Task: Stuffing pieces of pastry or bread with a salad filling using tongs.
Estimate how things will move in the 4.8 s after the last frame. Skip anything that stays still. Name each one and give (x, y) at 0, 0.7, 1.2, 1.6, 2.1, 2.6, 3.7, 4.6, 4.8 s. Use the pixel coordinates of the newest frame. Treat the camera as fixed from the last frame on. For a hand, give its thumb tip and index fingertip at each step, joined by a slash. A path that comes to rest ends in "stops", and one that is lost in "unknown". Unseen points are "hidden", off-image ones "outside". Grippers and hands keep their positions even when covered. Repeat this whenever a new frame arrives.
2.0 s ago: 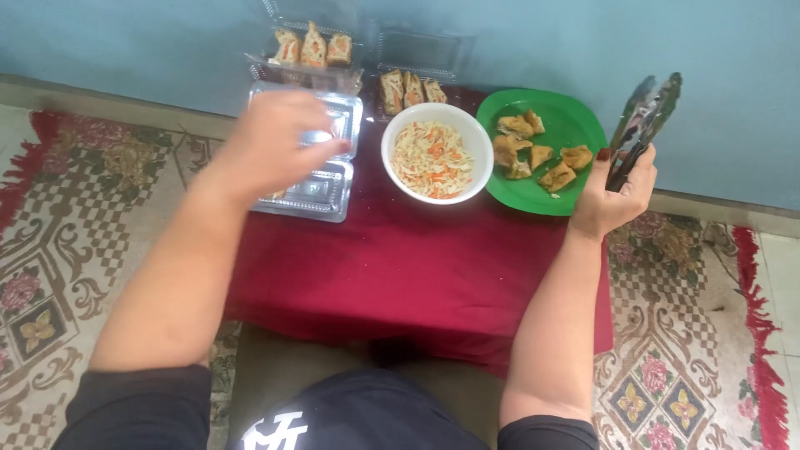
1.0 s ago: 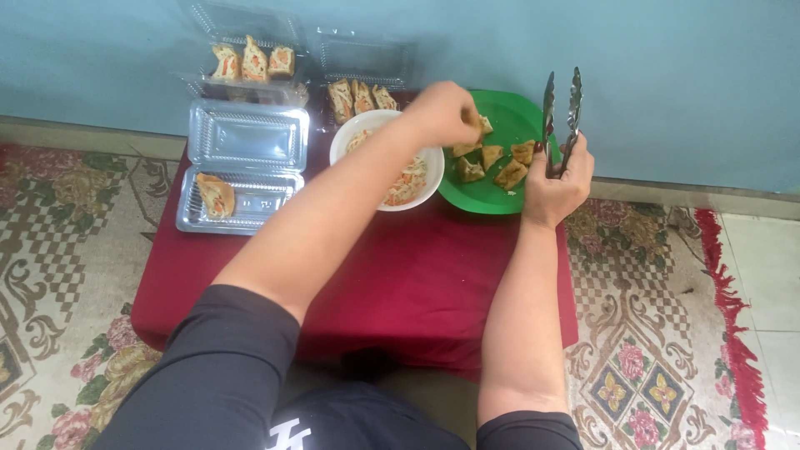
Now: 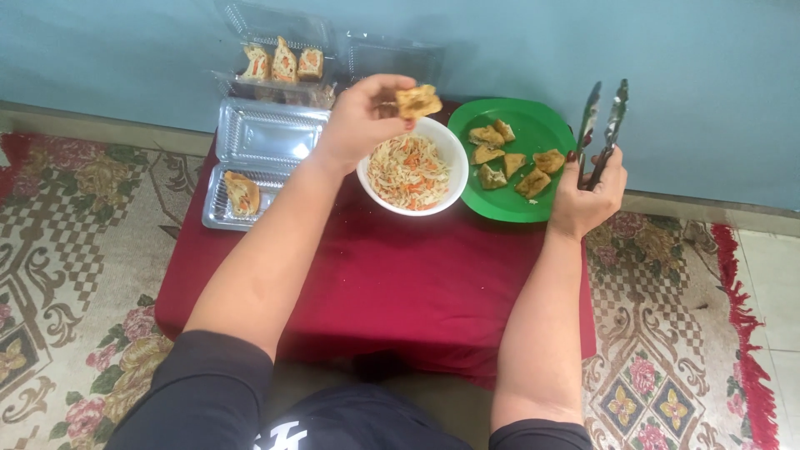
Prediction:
squarish fried pastry piece: (418, 101) (451, 116) (473, 125) stops
oblong fried pastry pocket: (532, 184) (532, 184) (532, 184) (532, 184) (545, 132) (371, 102) (356, 134) (364, 135) (365, 138)
left hand: (406, 128)/(411, 86) (482, 138)/(488, 117) (546, 155)/(547, 157) (534, 183)/(533, 174) (538, 149)/(545, 130) (374, 122)/(369, 95) (354, 133)/(361, 114) (375, 146)/(373, 120) (371, 148)/(375, 120)

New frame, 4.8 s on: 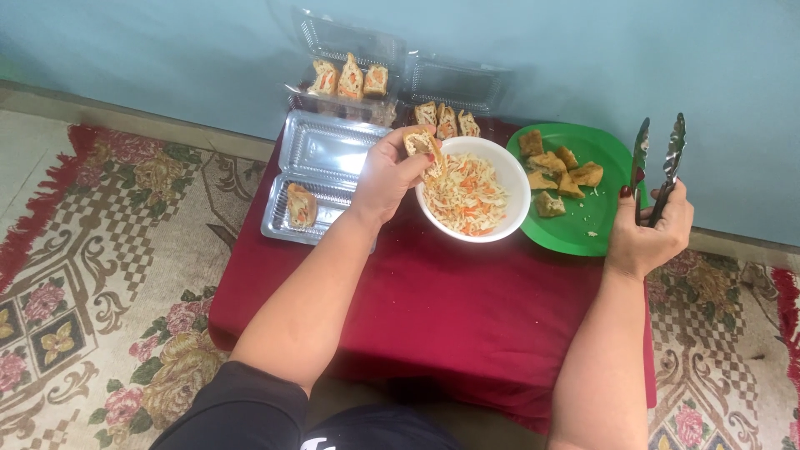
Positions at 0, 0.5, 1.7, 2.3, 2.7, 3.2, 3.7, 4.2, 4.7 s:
metal tongs: (656, 172) (657, 173) (651, 174) (647, 176) (648, 177) (646, 177) (643, 175) (646, 172) (527, 173)
oblong fried pastry pocket: (424, 149) (423, 148) (426, 154) (433, 155) (435, 157) (433, 166) (436, 164) (436, 159) (429, 150)
right hand: (630, 192)/(666, 176) (632, 194)/(669, 175) (629, 191)/(666, 178) (626, 196)/(667, 177) (627, 196)/(667, 176) (625, 197)/(664, 177) (623, 197)/(665, 177) (624, 194)/(665, 172) (529, 203)/(541, 148)

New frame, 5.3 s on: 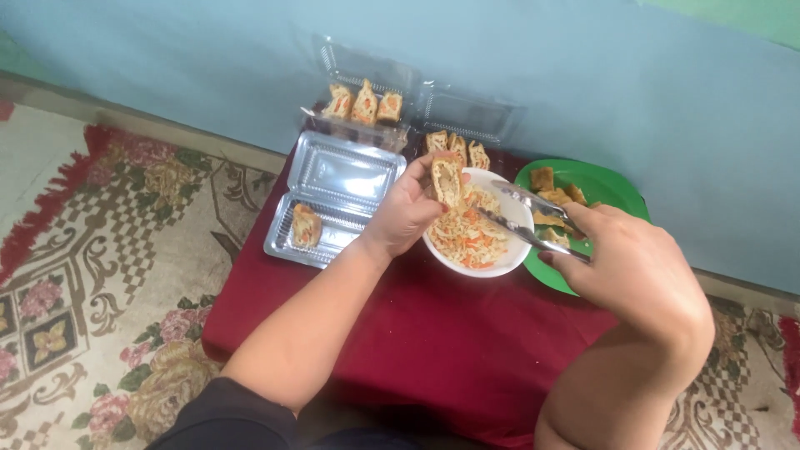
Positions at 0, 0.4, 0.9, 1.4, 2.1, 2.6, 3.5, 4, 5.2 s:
metal tongs: (550, 228) (543, 223) (566, 246) (530, 227) (518, 225) (526, 232) (509, 233) (541, 232) (527, 217)
oblong fried pastry pocket: (446, 179) (441, 174) (430, 169) (429, 172) (433, 172) (419, 155) (411, 180) (413, 180) (425, 189)
left hand: (437, 216)/(450, 156) (445, 207)/(443, 154) (432, 198)/(428, 142) (439, 196)/(429, 144) (441, 195)/(433, 144) (420, 171)/(412, 129) (422, 189)/(400, 153) (424, 191)/(403, 153) (421, 189)/(424, 168)
right hand: (556, 260)/(569, 209) (553, 254)/(570, 214) (587, 272)/(561, 239) (526, 238)/(525, 221) (514, 235)/(516, 221) (524, 250)/(521, 214) (506, 244)/(506, 220) (527, 246)/(521, 224) (518, 227)/(517, 214)

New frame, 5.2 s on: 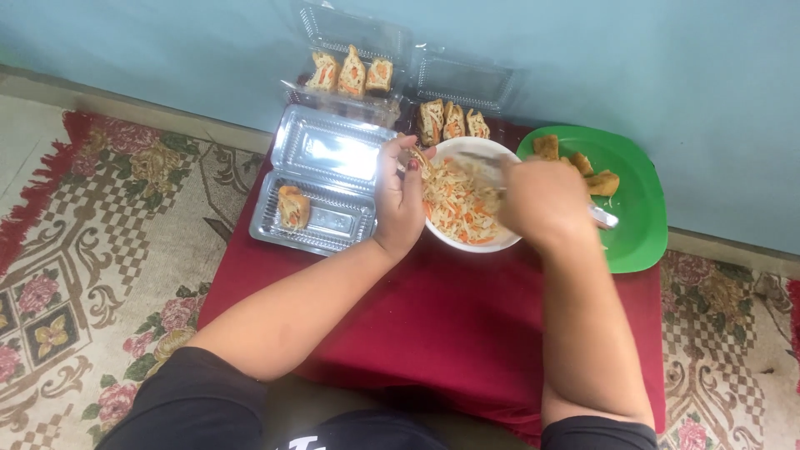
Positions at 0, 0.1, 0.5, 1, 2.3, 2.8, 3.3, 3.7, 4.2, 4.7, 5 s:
metal tongs: (525, 188) (506, 187) (500, 200) (557, 215) (524, 210) (559, 192) (542, 198) (555, 192) (547, 186) (543, 188) (563, 200)
left hand: (412, 161)/(415, 139) (412, 160)/(415, 138) (413, 162)/(416, 138) (414, 163)/(415, 140) (427, 187)/(409, 139) (441, 188)/(398, 132) (450, 183)/(393, 131) (447, 187)/(393, 131) (454, 194)/(411, 133) (454, 193)/(410, 135) (452, 192)/(404, 133)
right hand: (515, 199)/(514, 185) (499, 203)/(484, 179) (492, 210)/(477, 188) (551, 226)/(532, 214) (508, 217)/(502, 201) (560, 208)/(555, 172) (532, 205)/(528, 190) (546, 201)/(538, 180) (544, 201)/(532, 154) (534, 201)/(521, 161) (567, 223)/(552, 172)

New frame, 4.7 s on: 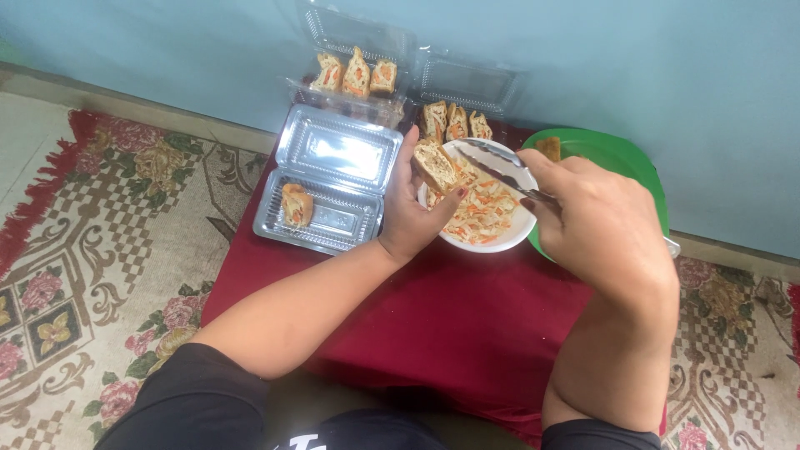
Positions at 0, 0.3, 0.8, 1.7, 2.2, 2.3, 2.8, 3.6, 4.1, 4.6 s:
metal tongs: (550, 189) (570, 201) (570, 205) (573, 189) (540, 190) (555, 193) (537, 201) (542, 188) (536, 190) (536, 216)
right hand: (540, 202)/(528, 161) (573, 224)/(558, 173) (565, 215)/(551, 197) (571, 203)/(552, 143) (530, 201)/(516, 157) (547, 205)/(536, 158) (529, 210)/(520, 193) (532, 199)/(516, 157) (527, 204)/(512, 157) (522, 234)/(511, 216)

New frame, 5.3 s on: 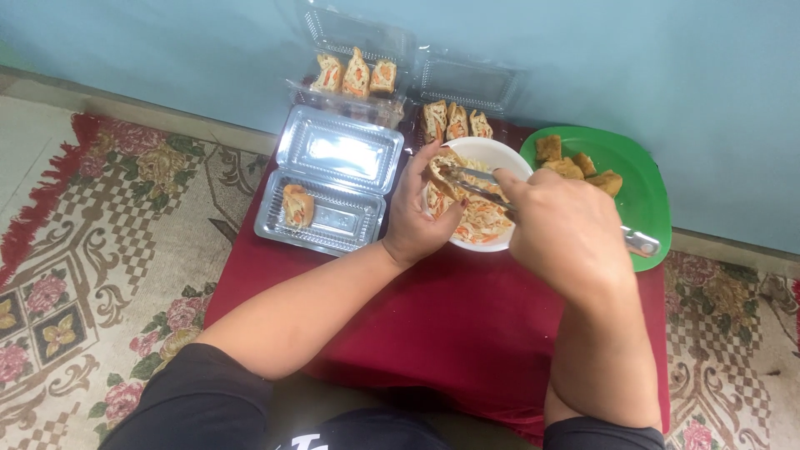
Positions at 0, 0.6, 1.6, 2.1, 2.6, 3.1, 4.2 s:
metal tongs: (531, 205) (530, 203) (531, 210) (573, 195) (534, 192) (570, 213) (549, 181)
oblong fried pastry pocket: (446, 174) (447, 171) (429, 154) (435, 156) (436, 158) (427, 152) (437, 157)
left hand: (463, 201)/(436, 142) (461, 200)/(430, 141) (454, 182)/(402, 128) (452, 188)/(410, 131) (454, 190)/(411, 130) (445, 180)/(402, 130) (456, 189)/(411, 131)
right hand: (519, 207)/(505, 182) (518, 209)/(504, 176) (517, 220)/(509, 194) (564, 206)/(553, 168) (525, 201)/(511, 158) (558, 226)/(543, 194) (541, 187)/(522, 150)

